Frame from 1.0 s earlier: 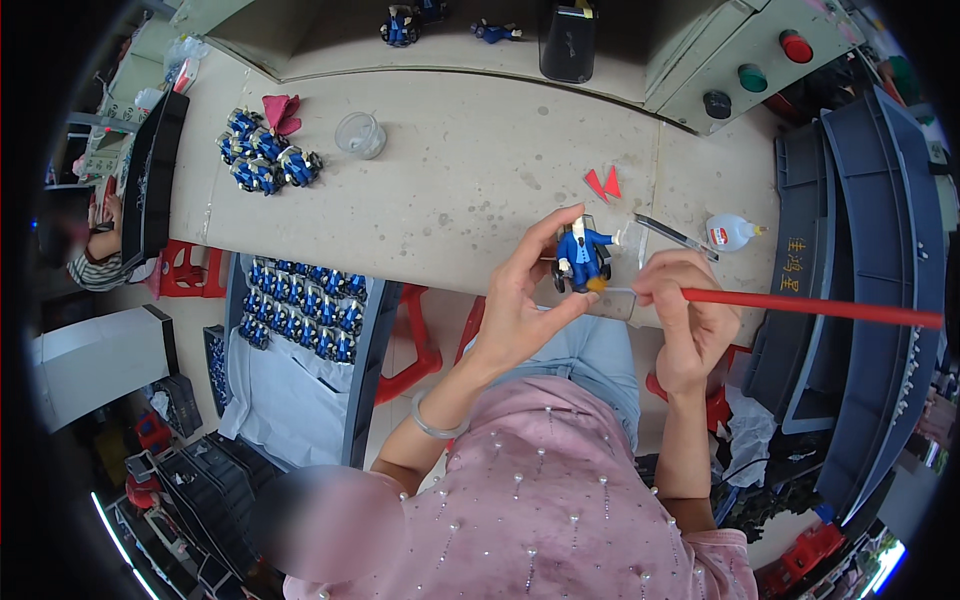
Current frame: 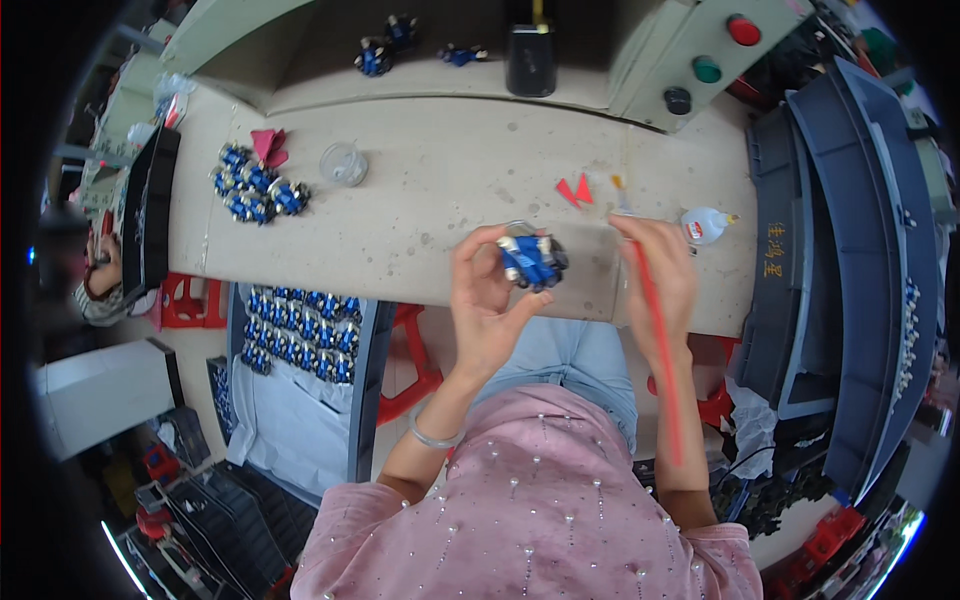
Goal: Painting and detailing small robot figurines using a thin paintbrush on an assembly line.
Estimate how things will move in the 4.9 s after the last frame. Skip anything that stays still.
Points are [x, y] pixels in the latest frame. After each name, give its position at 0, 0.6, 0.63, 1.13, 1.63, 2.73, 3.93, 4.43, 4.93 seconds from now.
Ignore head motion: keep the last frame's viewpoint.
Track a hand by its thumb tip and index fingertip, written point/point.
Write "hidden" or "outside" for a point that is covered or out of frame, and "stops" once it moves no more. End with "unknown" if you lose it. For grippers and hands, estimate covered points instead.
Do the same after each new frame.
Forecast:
blue figurine in a wheelchair: [531, 259] [320, 270] [325, 268] [412, 267] [414, 275] [421, 273] [440, 252] [444, 250] [444, 205]
red-handled paintbrush: [653, 300] [523, 189] [524, 174] stops
small piece of yellowish tape: hidden hidden hidden hidden hidden [552, 39] [551, 42] [571, 66] [567, 103]
left hand: [550, 294]/[496, 224] [351, 283]/[286, 270] [355, 284]/[290, 270] [443, 296]/[370, 250] [447, 302]/[376, 256] [453, 302]/[382, 252] [466, 282]/[403, 232] [469, 281]/[406, 229] [477, 237]/[404, 180]
right hand: [627, 247]/[623, 224] [573, 168]/[576, 161] [567, 158]/[571, 151] [547, 21]/[569, 36] [568, 28]/[573, 25] [557, 51]/[576, 45] [572, 56]/[577, 40] [582, 75]/[582, 55] [559, 173]/[554, 174]

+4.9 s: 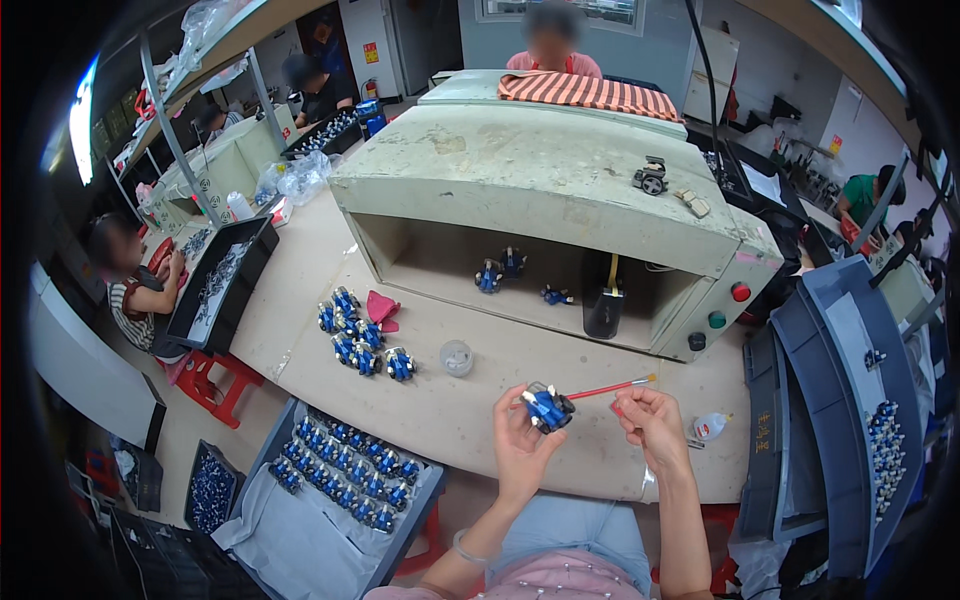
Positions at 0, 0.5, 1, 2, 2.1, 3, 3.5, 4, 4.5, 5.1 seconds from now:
blue figurine in a wheelchair: [547, 408] [592, 411] [603, 417] [606, 426] [607, 426] [799, 507] [758, 497] [753, 498] hidden hidden
small piece of yellowish tape: [626, 345] [621, 380] [614, 422] hidden hidden hidden hidden hidden hidden hidden
left hand: [566, 432]/[523, 385] [609, 437]/[572, 386] [603, 433]/[594, 408] [608, 446]/[600, 412] [609, 446]/[599, 411] [713, 522]/[745, 470] [639, 495]/[642, 456] [639, 492]/[650, 457] [664, 501]/[683, 467] [639, 499]/[649, 465]
right hand: [622, 394]/[617, 395] [634, 417]/[627, 412] [615, 424]/[630, 403] [618, 443]/[626, 428] [621, 445]/[631, 429] [808, 499]/[805, 498] [769, 488]/[765, 494] [758, 491]/[763, 490] [885, 411]/[889, 396] [841, 416]/[846, 401]

